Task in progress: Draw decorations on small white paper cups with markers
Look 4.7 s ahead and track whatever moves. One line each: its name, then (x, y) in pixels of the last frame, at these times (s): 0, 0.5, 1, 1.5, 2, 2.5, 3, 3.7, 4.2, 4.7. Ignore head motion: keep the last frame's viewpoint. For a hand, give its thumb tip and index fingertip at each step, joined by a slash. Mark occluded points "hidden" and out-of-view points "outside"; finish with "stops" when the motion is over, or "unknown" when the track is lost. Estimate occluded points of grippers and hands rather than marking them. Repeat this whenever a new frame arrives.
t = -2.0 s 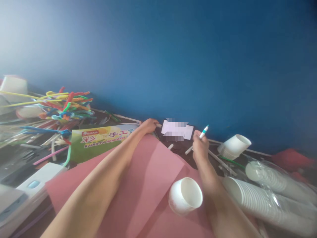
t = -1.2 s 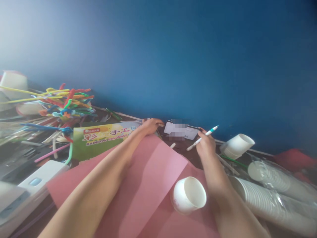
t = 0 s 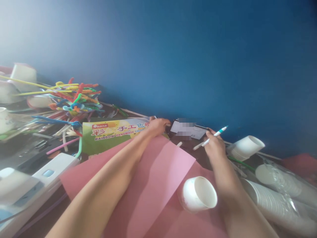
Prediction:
white marker with teal band: (211, 138) (213, 136) (213, 136) (209, 138) (211, 137) (284, 118) hidden (281, 226) (251, 193) (284, 203)
small white paper cup: (199, 194) (199, 194) (199, 194) (199, 194) (199, 194) (199, 194) (199, 194) (199, 194) (203, 193) (196, 187)
left hand: (166, 123)/(170, 126) (166, 122)/(169, 124) (167, 122)/(170, 125) (166, 120)/(170, 122) (165, 119)/(169, 117) (171, 86)/(171, 82) (152, 88)/(151, 87) (205, 221)/(194, 191) (208, 237)/(197, 176) (201, 211)/(209, 192)
right hand: (205, 130)/(208, 128) (205, 130)/(208, 128) (204, 129)/(207, 128) (204, 130)/(206, 128) (210, 128)/(210, 126) (270, 107)/(257, 108) unknown

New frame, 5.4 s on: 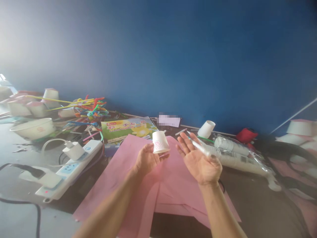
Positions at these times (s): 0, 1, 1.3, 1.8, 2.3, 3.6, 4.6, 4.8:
white marker with teal band: (201, 148) (176, 156) (198, 158) (194, 154) stops
small white paper cup: (160, 142) (163, 145) (164, 145) stops
left hand: (154, 144)/(163, 141) (159, 144)/(167, 145) (160, 145)/(166, 143) (160, 146)/(165, 144) (163, 147)/(171, 145) (165, 149)/(171, 143) (161, 146)/(166, 145) (161, 146)/(166, 144)
right hand: (208, 150)/(192, 134) (168, 160)/(171, 146) (193, 155)/(191, 146) (199, 150)/(188, 144) (191, 149)/(183, 145) (191, 149)/(184, 143) (188, 148)/(185, 140) (186, 149)/(183, 141)

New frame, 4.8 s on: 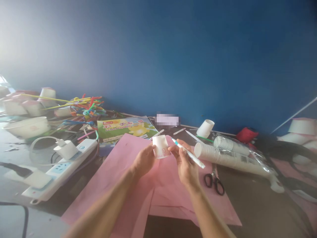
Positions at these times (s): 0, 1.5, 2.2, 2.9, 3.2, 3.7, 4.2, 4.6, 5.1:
white marker with teal band: (189, 153) (185, 160) (185, 160) (185, 158) (186, 159) (186, 159) (186, 159) (186, 158) (190, 156)
right hand: (182, 148)/(179, 140) (175, 153)/(170, 154) (173, 153)/(170, 153) (175, 152)/(171, 153) (174, 153)/(170, 154) (174, 153)/(171, 154) (174, 152)/(171, 154) (176, 151)/(172, 153) (179, 150)/(175, 151)

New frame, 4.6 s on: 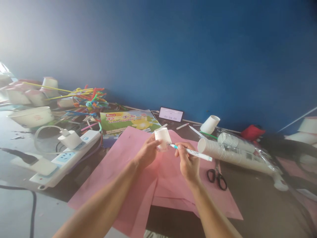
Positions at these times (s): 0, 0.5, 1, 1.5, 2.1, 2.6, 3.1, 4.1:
white marker with teal band: (192, 152) (195, 151) (192, 152) (191, 152) (189, 152) (190, 153) (182, 151) (188, 156)
left hand: (163, 140)/(166, 131) (162, 140)/(165, 131) (163, 140)/(166, 131) (163, 140)/(166, 131) (163, 141)/(166, 132) (163, 139)/(165, 130) (155, 134)/(162, 130) (156, 134)/(163, 135)
right hand: (181, 144)/(176, 147) (184, 144)/(180, 145) (181, 145)/(176, 146) (179, 145)/(175, 147) (178, 146)/(174, 147) (181, 142)/(181, 135) (170, 148)/(173, 138) (179, 147)/(172, 148)

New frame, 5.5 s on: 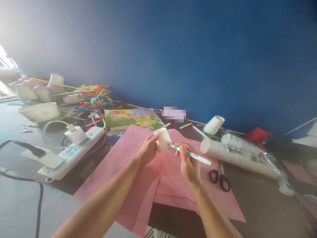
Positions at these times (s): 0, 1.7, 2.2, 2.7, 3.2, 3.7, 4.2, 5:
white marker with teal band: (191, 154) (190, 153) (184, 150) (193, 154) (188, 156) stops
right hand: (183, 146)/(175, 147) (181, 144)/(183, 134) (173, 145)/(175, 139) (190, 146)/(179, 141) (180, 148)/(173, 146) stops

